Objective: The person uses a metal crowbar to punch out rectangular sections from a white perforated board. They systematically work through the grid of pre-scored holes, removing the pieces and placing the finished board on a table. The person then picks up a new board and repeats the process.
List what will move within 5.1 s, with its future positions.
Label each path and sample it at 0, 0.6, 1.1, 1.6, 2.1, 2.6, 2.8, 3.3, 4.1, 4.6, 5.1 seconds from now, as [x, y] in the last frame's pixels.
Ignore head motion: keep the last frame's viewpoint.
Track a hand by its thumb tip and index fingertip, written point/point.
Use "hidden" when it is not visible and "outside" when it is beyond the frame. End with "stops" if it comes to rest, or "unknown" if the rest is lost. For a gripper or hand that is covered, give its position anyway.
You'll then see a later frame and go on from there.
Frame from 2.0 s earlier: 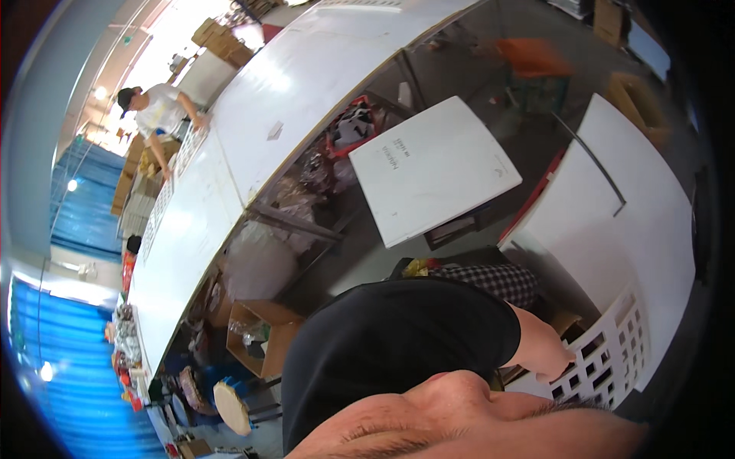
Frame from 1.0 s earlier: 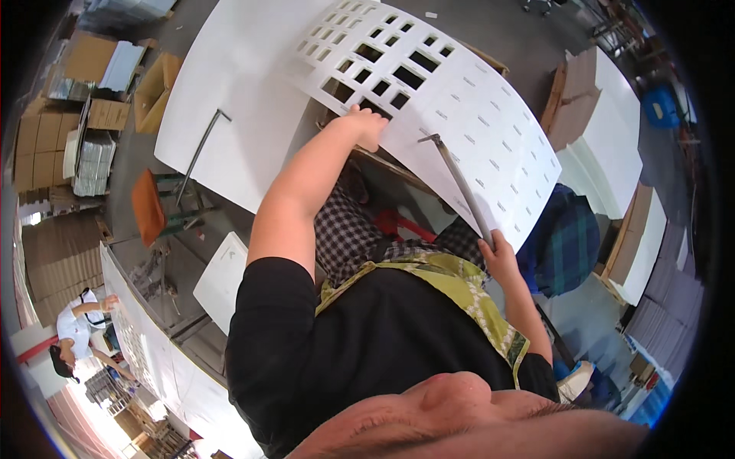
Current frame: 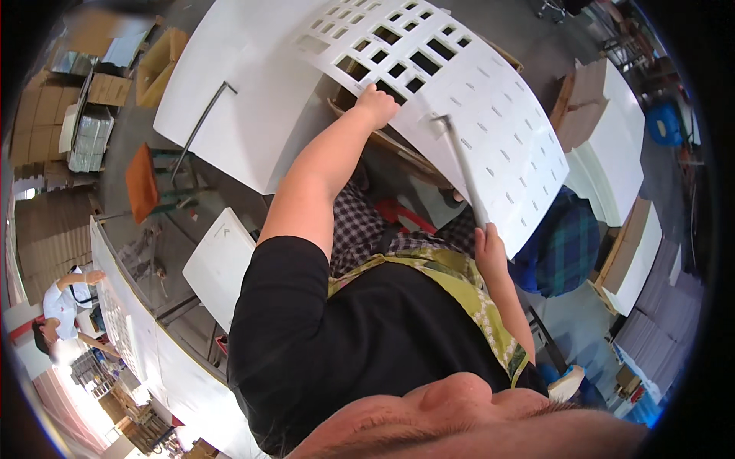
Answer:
L-shaped metal punching tool: [466, 172] [504, 161] [478, 163] [490, 152] [504, 149] [502, 155] [501, 146] [487, 139] [489, 146] [517, 118] [527, 121]
left hand: [384, 112]/[385, 114] [383, 112]/[385, 113] [382, 114]/[384, 114] [381, 114]/[383, 113] [403, 114]/[412, 99] [429, 123]/[437, 120] [435, 118]/[436, 121] stops
right hand: [481, 236]/[484, 236] [492, 227]/[494, 229] [492, 216]/[496, 219] [490, 216]/[493, 221] [496, 215]/[498, 221] [499, 217]/[501, 223] [495, 206]/[498, 211] [498, 194]/[501, 197] [496, 199]/[498, 205] [513, 175]/[515, 180] [510, 173]/[512, 178]

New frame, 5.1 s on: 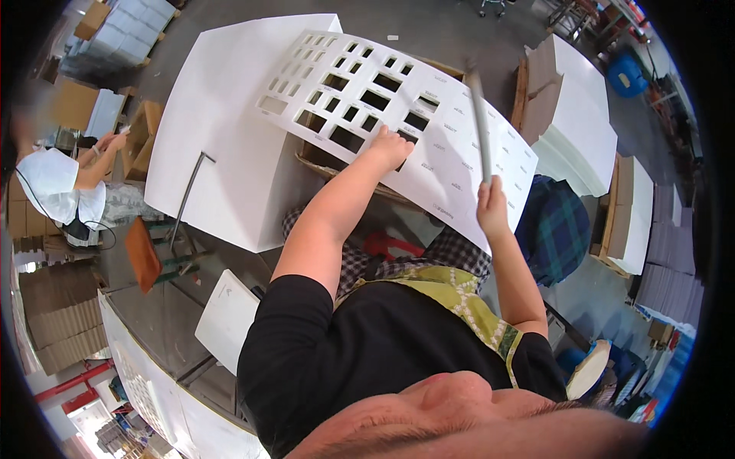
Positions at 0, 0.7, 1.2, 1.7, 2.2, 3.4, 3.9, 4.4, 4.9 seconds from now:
L-shaped metal punching tool: [482, 129] [474, 106] [480, 108] [470, 122] [517, 92] [465, 70] [464, 69] [465, 68] [466, 52]
left hand: [400, 151]/[401, 152] [399, 151]/[401, 151] [399, 152]/[401, 152] [397, 151]/[401, 151] [412, 114]/[425, 106] [425, 103]/[425, 107] [425, 105]/[433, 98] [279, 124]/[292, 128] [264, 130]/[271, 128]
right hand: [478, 183]/[482, 187] [482, 158]/[485, 164] [483, 161]/[486, 166] [479, 163]/[483, 170] [506, 136]/[513, 143] [478, 104]/[484, 106] [478, 103]/[485, 105] [479, 103]/[483, 102] [481, 85]/[489, 84]

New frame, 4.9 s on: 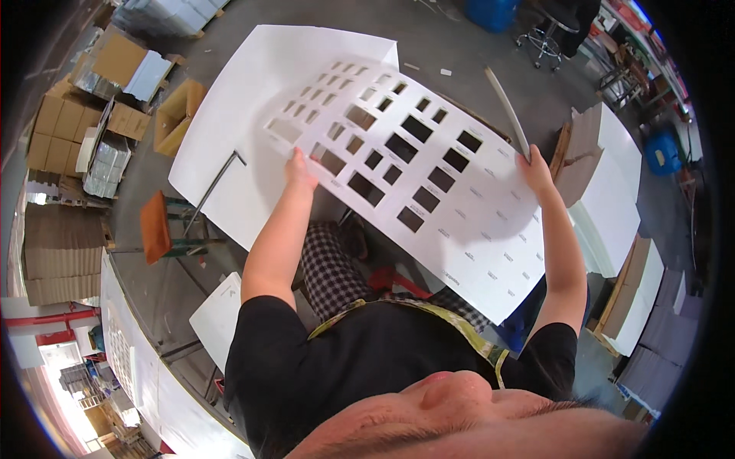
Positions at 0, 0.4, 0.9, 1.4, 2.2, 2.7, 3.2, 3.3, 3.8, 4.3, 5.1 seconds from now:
white perforated board: [427, 170] [355, 205] [348, 232] [345, 233] [347, 223] [352, 222] [355, 219] [354, 219] [358, 218] stops
L-shaped metal punching tool: [512, 115] [393, 94] [352, 134] [382, 122] [525, 154] [510, 141] [432, 193] [421, 199] [455, 180] [411, 197] [423, 217]
left hand: [295, 149]/[303, 147] [229, 261]/[238, 252] [263, 304]/[274, 299] [283, 202]/[277, 195] [320, 164]/[306, 171] [338, 145]/[331, 140] [373, 140]/[369, 141] [363, 142]/[363, 137] [356, 161]/[361, 142] stops
right hand: [519, 154]/[526, 154] [431, 129]/[439, 121] [393, 152]/[397, 145] [424, 146]/[425, 134] [509, 197]/[514, 195] [509, 183]/[516, 180] [445, 248]/[447, 256] [440, 249]/[443, 257] [442, 244]/[444, 248] [430, 249]/[435, 251] [440, 274]/[446, 271]

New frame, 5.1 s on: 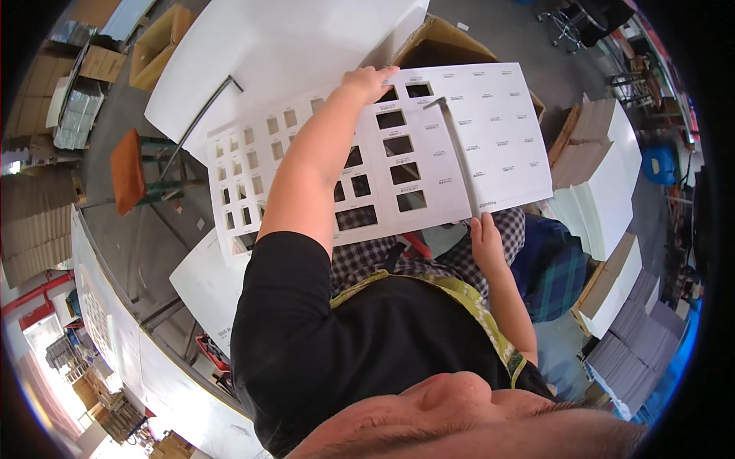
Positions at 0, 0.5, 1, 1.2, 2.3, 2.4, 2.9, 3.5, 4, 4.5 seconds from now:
white perforated board: [384, 149] [384, 148] [384, 149] [384, 149] [381, 146] [381, 145] [382, 143] [386, 128] stops
L-shaped metal punching tool: [462, 161] [514, 171] [466, 195] [511, 187] [473, 223] [472, 215] [528, 242] [503, 246] [511, 275] [467, 229]
left hand: [389, 86]/[396, 70] [389, 85]/[396, 70] [390, 86]/[395, 70] [389, 85]/[395, 70] [399, 134]/[390, 127] [400, 133]/[390, 127] [401, 132]/[390, 125] [405, 117]/[395, 112] stops
right hand: [476, 224]/[479, 222] [479, 230]/[480, 230] [480, 252]/[482, 253] [489, 254]/[487, 257] [477, 281]/[482, 278] [476, 277]/[480, 277] [489, 288]/[489, 285] [490, 292]/[491, 290] [478, 289]/[482, 285] [472, 287]/[476, 288]

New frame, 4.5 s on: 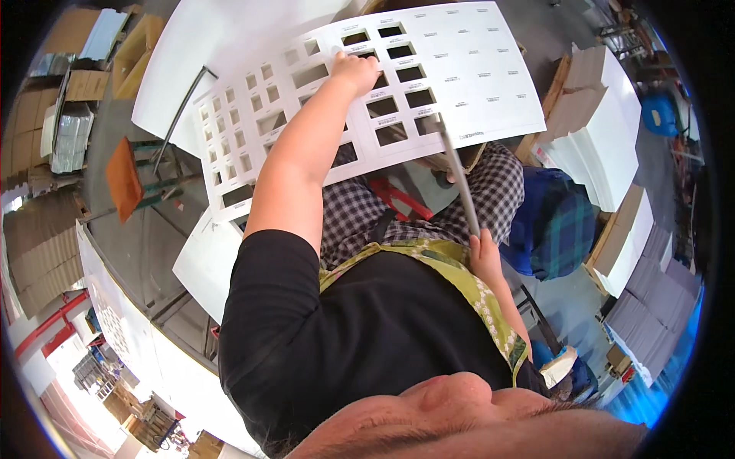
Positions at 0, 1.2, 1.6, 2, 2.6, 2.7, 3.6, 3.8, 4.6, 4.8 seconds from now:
L-shaped metal punching tool: [459, 178] [504, 176] [506, 173] [491, 173] [483, 171] [486, 172] [541, 191] [490, 169] [476, 144] [544, 159]
left hand: [379, 73]/[367, 70] [419, 121]/[434, 124] [412, 121]/[421, 123] [415, 125]/[434, 123] [416, 126]/[420, 120] [420, 123]/[422, 115] [427, 113]/[415, 106] stops
right hand: [473, 240]/[478, 240] [490, 236]/[487, 237] [494, 233]/[492, 233] [488, 237]/[490, 238] [488, 230]/[490, 235] [490, 232]/[492, 237] [502, 235]/[503, 233] [494, 231]/[495, 233] [486, 203]/[488, 205] [501, 210]/[500, 211]

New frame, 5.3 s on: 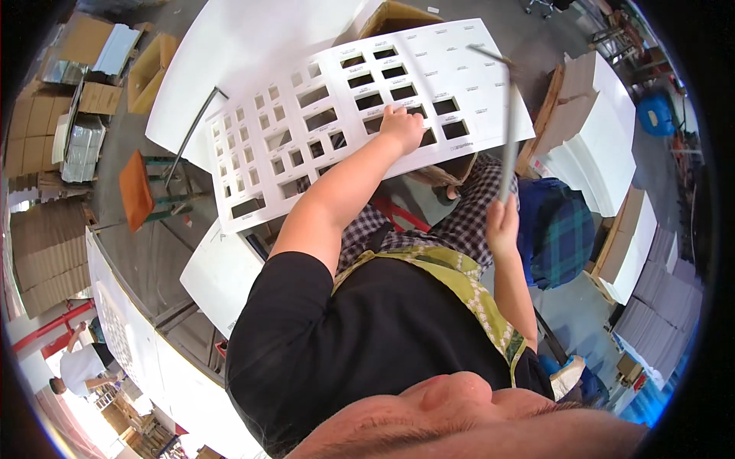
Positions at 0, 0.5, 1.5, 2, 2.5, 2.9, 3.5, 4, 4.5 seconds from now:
L-shaped metal punching tool: [510, 132] [457, 131] [511, 113] [478, 86] [496, 74] [480, 67] [449, 77] [481, 64] [504, 54]
right hand: [493, 200]/[494, 203] [476, 183]/[477, 188] [498, 177]/[498, 182] [481, 151]/[485, 155] [488, 143]/[489, 147] [477, 128]/[478, 134] [468, 122]/[473, 128] [492, 110]/[494, 118] [503, 114]/[502, 120]

